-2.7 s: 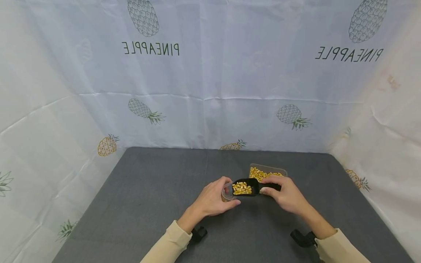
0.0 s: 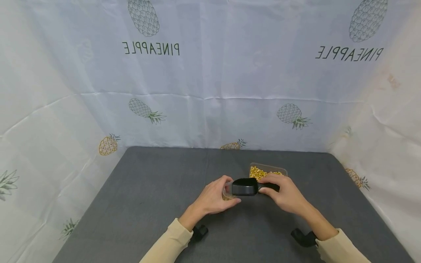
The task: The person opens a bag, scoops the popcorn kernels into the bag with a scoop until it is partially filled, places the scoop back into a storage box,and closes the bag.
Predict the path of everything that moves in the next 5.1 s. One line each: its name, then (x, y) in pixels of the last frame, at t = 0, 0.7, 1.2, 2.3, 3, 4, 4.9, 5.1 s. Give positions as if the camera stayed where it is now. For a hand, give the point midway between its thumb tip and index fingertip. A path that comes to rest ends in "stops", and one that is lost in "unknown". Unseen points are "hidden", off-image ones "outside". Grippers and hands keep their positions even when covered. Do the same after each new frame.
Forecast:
black plastic scoop: (250, 187) (267, 181) (277, 178) (278, 182) stops
left hand: (237, 193) (234, 188) (234, 185) (224, 176) (225, 177) (224, 178) (222, 179) (220, 178)
right hand: (259, 189) (278, 184) (288, 182) (288, 190) (269, 195) (233, 204) (231, 200) (233, 197)

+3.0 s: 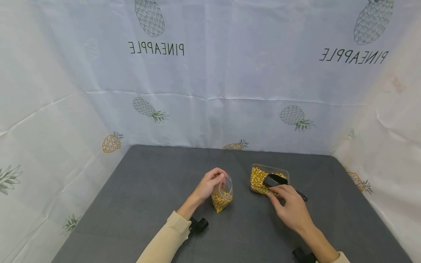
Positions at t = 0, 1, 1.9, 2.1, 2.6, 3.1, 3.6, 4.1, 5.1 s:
clear zip bag with popcorn kernels: (222, 194) (222, 195) (223, 195) (224, 195) (227, 196) (230, 196) stops
left hand: (226, 177) (226, 178) (224, 178) (222, 178) (219, 180) (221, 184) (222, 185) (223, 186) (227, 188)
right hand: (270, 196) (234, 204) (232, 200) (234, 197) (242, 191) (247, 186) (248, 188) (245, 189) (243, 189)

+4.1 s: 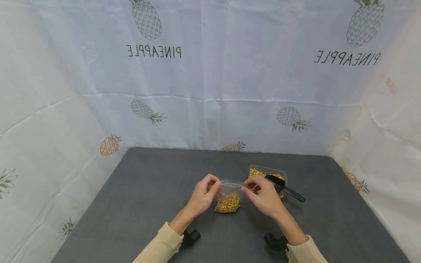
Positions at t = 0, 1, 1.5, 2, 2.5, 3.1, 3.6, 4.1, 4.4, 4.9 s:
left hand: (221, 187) (225, 189) (227, 188) (228, 189) (232, 189) (234, 190) (237, 190) (231, 190) (226, 188) (221, 188)

